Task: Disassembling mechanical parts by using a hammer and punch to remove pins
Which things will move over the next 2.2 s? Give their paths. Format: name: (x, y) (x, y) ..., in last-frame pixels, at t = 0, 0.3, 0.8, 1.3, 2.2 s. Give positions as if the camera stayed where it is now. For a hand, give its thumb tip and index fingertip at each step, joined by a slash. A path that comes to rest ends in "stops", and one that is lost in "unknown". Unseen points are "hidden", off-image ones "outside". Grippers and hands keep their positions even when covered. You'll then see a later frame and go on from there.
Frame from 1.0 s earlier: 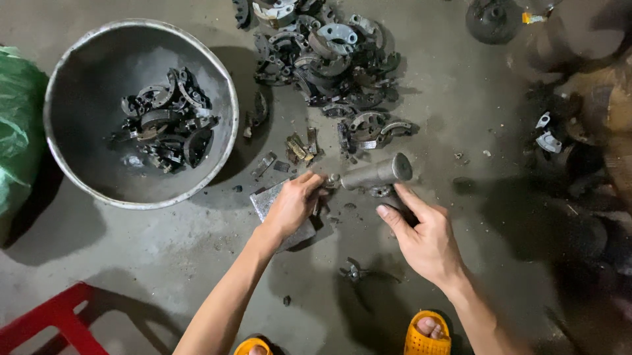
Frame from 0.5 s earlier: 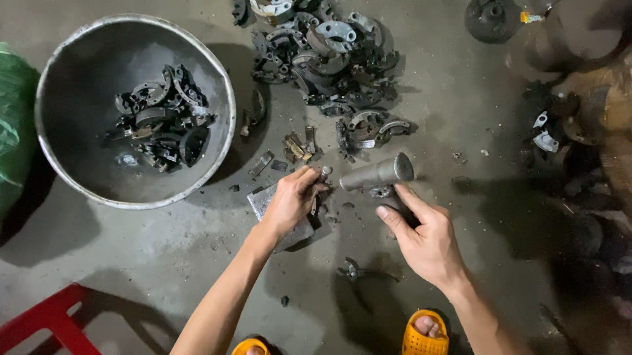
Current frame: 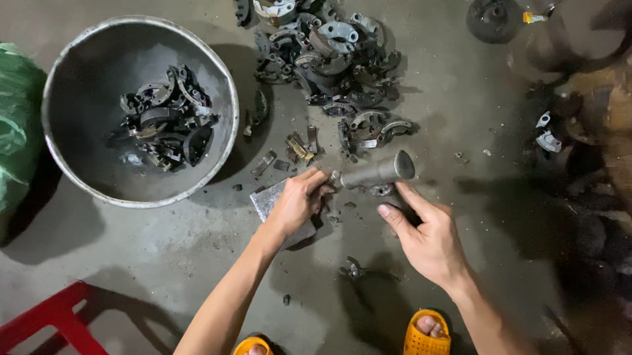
metal hammer: (381, 178) (374, 177) (370, 161) (420, 175) (427, 179)
steel punch: (332, 179) (335, 185) (328, 176) (320, 251) (315, 266)
curved dark clutch shoe: (319, 204) (319, 204) (319, 204) (319, 204) (282, 251)
left hand: (334, 190)/(330, 188) (332, 189)/(328, 190) (323, 188)/(323, 185) (307, 265)/(305, 257) (286, 242)/(292, 229)
right hand: (385, 208)/(386, 180) (374, 198)/(372, 178) (380, 188)/(372, 164) (423, 201)/(427, 177) (423, 199)/(435, 184)

